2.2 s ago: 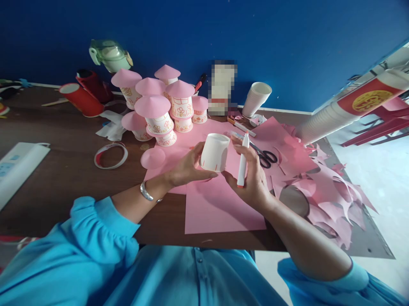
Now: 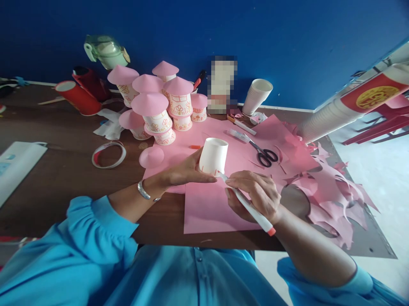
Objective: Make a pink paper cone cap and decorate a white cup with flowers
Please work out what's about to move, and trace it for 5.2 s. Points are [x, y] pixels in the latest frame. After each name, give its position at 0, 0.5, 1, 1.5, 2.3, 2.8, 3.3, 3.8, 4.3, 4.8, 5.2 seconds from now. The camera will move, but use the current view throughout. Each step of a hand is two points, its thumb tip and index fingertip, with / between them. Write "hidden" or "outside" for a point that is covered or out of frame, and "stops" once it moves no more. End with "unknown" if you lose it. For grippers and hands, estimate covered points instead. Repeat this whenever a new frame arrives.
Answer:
white paper cup with red drawings: [213, 157] [214, 158] [215, 158] [215, 158] [214, 158] [212, 153] [215, 153] [215, 153] [215, 153] [215, 152] [211, 148]
white marker with red end: [248, 205] [245, 204] [243, 203] [244, 202] [244, 204] [249, 200] [250, 201] [248, 200] [250, 200] [252, 204] [253, 189]
left hand: [220, 180]/[219, 162] [220, 182]/[220, 159] [221, 183]/[221, 163] [222, 182]/[221, 163] [220, 182]/[219, 162] [217, 174]/[221, 160] [215, 170]/[216, 165] [213, 171]/[222, 161] [214, 172]/[223, 162] [217, 172]/[222, 168] [211, 165]/[220, 146]
right hand: [229, 186]/[227, 186] [227, 186]/[224, 187] [226, 185]/[224, 186] [227, 184]/[225, 185] [228, 185]/[225, 187] [232, 183]/[230, 181] [233, 182]/[230, 182] [232, 182]/[230, 181] [233, 181]/[230, 180] [233, 184]/[231, 184] [235, 175]/[235, 167]

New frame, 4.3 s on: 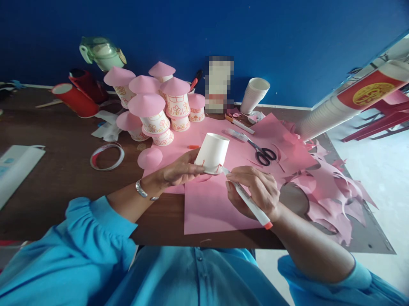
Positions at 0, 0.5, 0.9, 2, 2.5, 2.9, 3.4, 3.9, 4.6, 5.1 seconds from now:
white marker with red end: [247, 199] [249, 203] [250, 188] [239, 190] [246, 198] [242, 198] [241, 197] [241, 197] [246, 199] [242, 198]
left hand: [212, 171]/[221, 162] [214, 172]/[220, 168] [209, 165]/[218, 146] [213, 165]/[219, 161] [213, 172]/[216, 164] [215, 174]/[217, 165] [215, 174]/[217, 164] [215, 175]/[217, 164] [211, 170]/[217, 155] [215, 175]/[221, 160]
right hand: [231, 180]/[228, 180] [231, 183]/[229, 183] [233, 175]/[232, 167] [225, 180]/[221, 172] [227, 183]/[225, 181] stops

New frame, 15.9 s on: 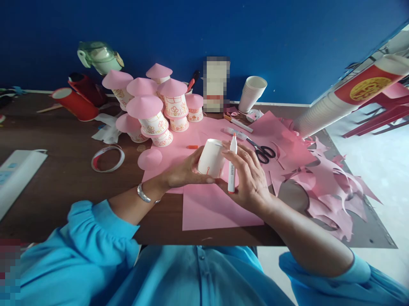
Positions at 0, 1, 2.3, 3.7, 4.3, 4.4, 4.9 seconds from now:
white marker with red end: [233, 164] [244, 193] [238, 197] [236, 195] [237, 195] stops
left hand: [215, 183]/[223, 150] [217, 178]/[216, 155] stops
right hand: [215, 177]/[220, 152] [229, 182]/[226, 178] [224, 185]/[220, 183] [222, 185]/[217, 183] [224, 183]/[218, 180] stops

